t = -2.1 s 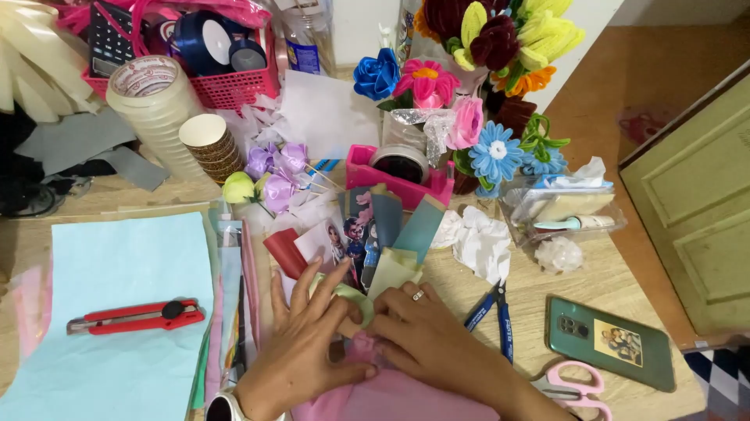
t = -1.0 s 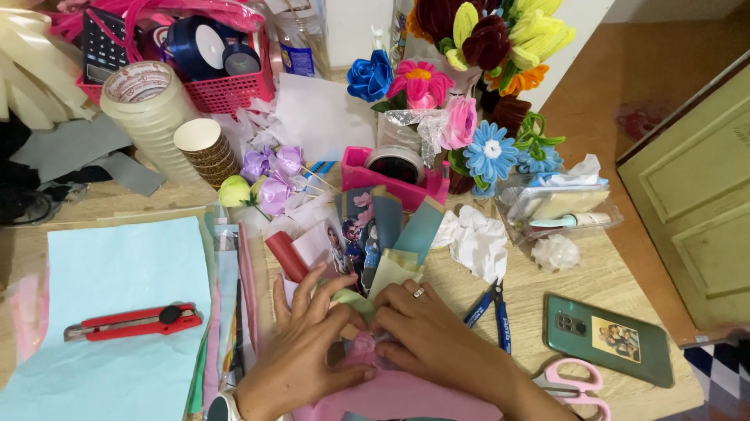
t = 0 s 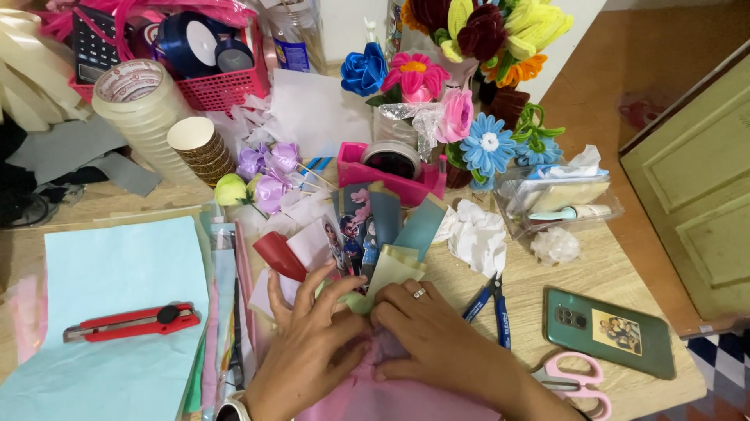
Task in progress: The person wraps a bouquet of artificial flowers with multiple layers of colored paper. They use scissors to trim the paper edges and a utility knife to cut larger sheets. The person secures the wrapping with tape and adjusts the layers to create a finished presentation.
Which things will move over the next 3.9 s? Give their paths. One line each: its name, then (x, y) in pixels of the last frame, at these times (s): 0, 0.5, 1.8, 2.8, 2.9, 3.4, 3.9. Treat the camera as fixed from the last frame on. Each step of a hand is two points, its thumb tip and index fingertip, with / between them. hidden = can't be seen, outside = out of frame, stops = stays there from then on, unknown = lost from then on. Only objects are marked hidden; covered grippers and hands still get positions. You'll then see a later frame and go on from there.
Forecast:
pink wrapping paper sheet: (393, 400) (396, 399) (404, 401) (404, 404) (404, 405) (401, 403) (415, 387)
left hand: (367, 346)/(362, 342) (368, 345)/(358, 342) (363, 344)/(353, 343) (360, 348)/(352, 338) (357, 358)/(353, 335) (360, 362)/(351, 338) (360, 356)/(357, 334)
right hand: (372, 374)/(381, 332) (374, 375)/(381, 331) (372, 367)/(384, 344) (373, 371)/(374, 336) (375, 369)/(372, 333) (372, 370)/(367, 341) (419, 341)/(401, 320)

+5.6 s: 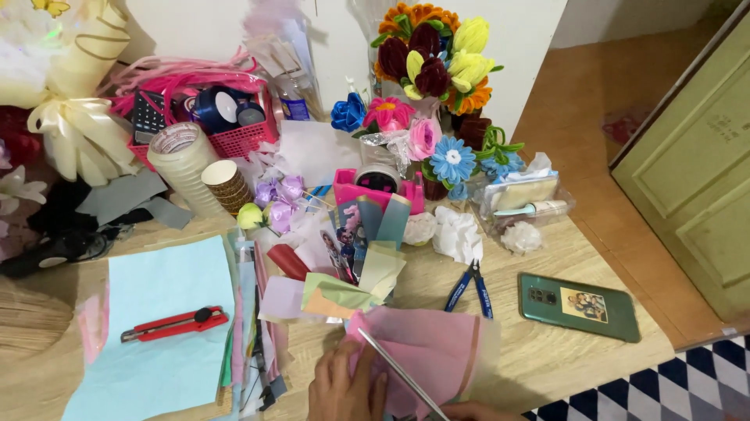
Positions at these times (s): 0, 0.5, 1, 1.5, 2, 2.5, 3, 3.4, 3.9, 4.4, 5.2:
pink-handled scissors: hidden hidden (417, 393) (411, 395) (407, 401) (409, 401) (402, 397) (392, 390) (395, 398) outside (499, 372)
left hand: (383, 377)/(371, 339) (378, 374)/(367, 357) (361, 333)/(357, 320) (361, 330)/(356, 325) (360, 336)/(355, 324) (352, 329)/(359, 323) (361, 323)/(352, 325) (361, 330)/(351, 337) (356, 330)/(351, 336) (347, 326)/(348, 324) (360, 320)/(361, 323)

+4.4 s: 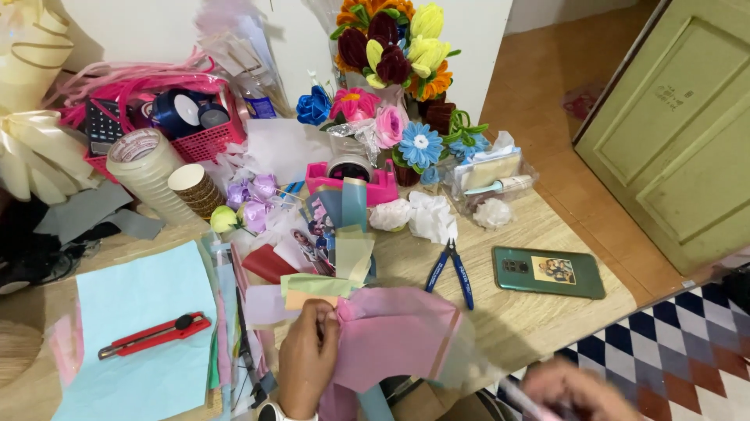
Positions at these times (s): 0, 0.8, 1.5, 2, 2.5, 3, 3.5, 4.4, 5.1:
pink wrapping paper sheet: (396, 337) (393, 332) (373, 335) (369, 344) (370, 342) (369, 339) (368, 330) (380, 331) (399, 297)
pink-handled scissors: (533, 407) (483, 326) (453, 279) stops
photo bouquet wrapped in multicolored paper: (325, 282) (333, 276) (334, 273) (333, 276) (333, 275) (337, 273) (331, 272) (333, 274) (332, 263)
left hand: (330, 316)/(331, 314) (342, 309)/(344, 312) (336, 311)/(341, 318) (341, 312)/(348, 319) (342, 312)/(348, 317) (330, 318)/(336, 323) (327, 325)/(335, 316) (351, 334)/(351, 316) (352, 301)/(355, 296)
right hand: outside/(518, 395) (355, 309)/(348, 314) (356, 309)/(353, 311) (349, 318)/(357, 317) (341, 320)/(350, 314) (359, 310)/(362, 311) (346, 301)/(352, 306) (356, 308)/(362, 310) (381, 259)/(387, 267)

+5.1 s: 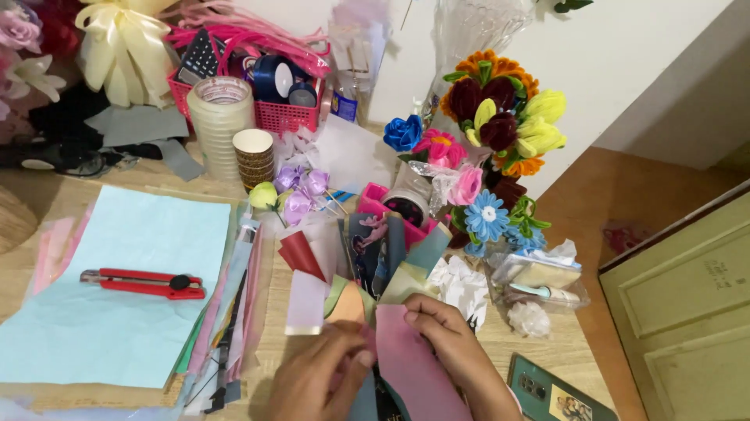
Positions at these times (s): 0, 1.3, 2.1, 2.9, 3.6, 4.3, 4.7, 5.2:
pink wrapping paper sheet: (414, 368) (355, 391) (343, 392) (351, 409) (327, 398) (293, 402) (303, 402) (314, 404)
photo bouquet wrapped in multicolored paper: (363, 298) (339, 310) (346, 306) (345, 308) (344, 309) (332, 309) stops
left hand: (369, 352)/(368, 344) (325, 370)/(327, 333) (308, 367)/(299, 362) (311, 379)/(334, 358) (261, 377)/(274, 348) (220, 382)/(233, 351) (227, 378)/(243, 342) (280, 365)/(298, 342)
right hand: (408, 315)/(412, 327) (375, 355)/(357, 327) (376, 341)/(353, 337) (354, 344)/(352, 358) (392, 324)/(383, 337) (383, 338)/(371, 351) (407, 377)/(404, 376) (361, 361)/(368, 359)

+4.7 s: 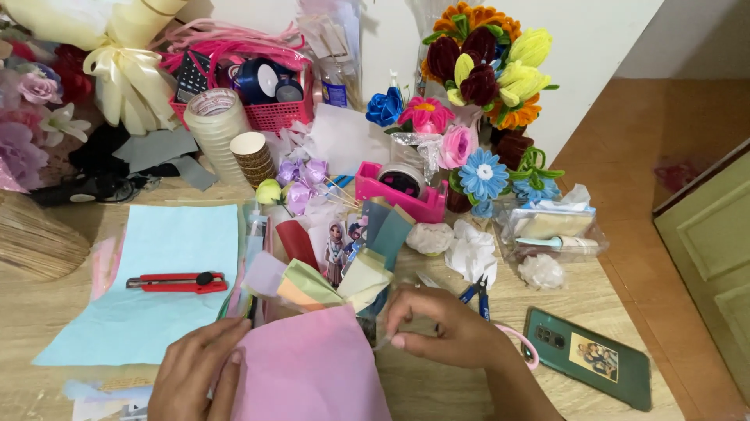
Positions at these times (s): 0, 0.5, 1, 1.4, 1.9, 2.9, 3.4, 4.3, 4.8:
pink wrapping paper sheet: (308, 370) (322, 371) (344, 382) (355, 381) (367, 380) (367, 381) (370, 385) (345, 375) (322, 376)
photo bouquet wrapped in multicolored paper: (328, 284) (329, 285) (324, 286) (322, 288) (334, 279) (337, 280) (342, 286) (347, 293) (326, 295)
left hand: (238, 354)/(248, 323) (285, 339)/(296, 318) (338, 330)/(328, 302) (343, 332)/(323, 307) (338, 327)/(332, 310) (343, 327)/(347, 330) (351, 330)/(354, 331) (310, 322)/(316, 327) (233, 348)/(243, 343)
right hand: (392, 337)/(389, 337) (367, 331)/(373, 328) (356, 317)/(348, 313) (354, 309)/(349, 297) (344, 313)/(334, 310) (353, 318)/(357, 325) (360, 320)/(361, 327) (402, 317)/(399, 326) (382, 317)/(363, 304)

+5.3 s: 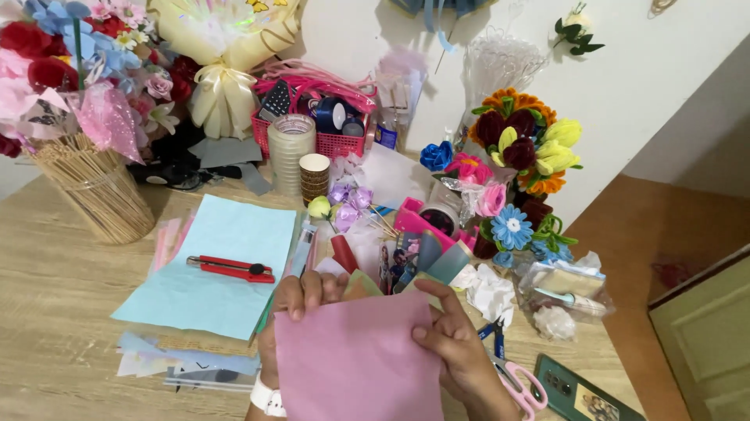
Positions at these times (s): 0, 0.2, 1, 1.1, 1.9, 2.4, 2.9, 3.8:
pink wrapping paper sheet: (357, 360) (372, 354) (384, 376) (382, 387) (215, 278) (222, 282) (220, 280) (233, 281)
red utility knife: (232, 269) (232, 269) (232, 269) (232, 269) hidden hidden hidden (208, 261)
left hand: (287, 325)/(284, 311) (280, 318)/(315, 282) (341, 347)/(352, 338) (332, 337)/(341, 348) (64, 338)/(75, 312) (244, 313)/(234, 284) (236, 315)/(225, 294) (245, 321)/(230, 295)
right hand: (415, 330)/(418, 283) (431, 324)/(441, 287) (430, 357)/(461, 306) (428, 368)/(460, 314) (274, 244)/(276, 203) (280, 269)/(261, 239) (247, 246)/(260, 247) (223, 281)/(215, 255)

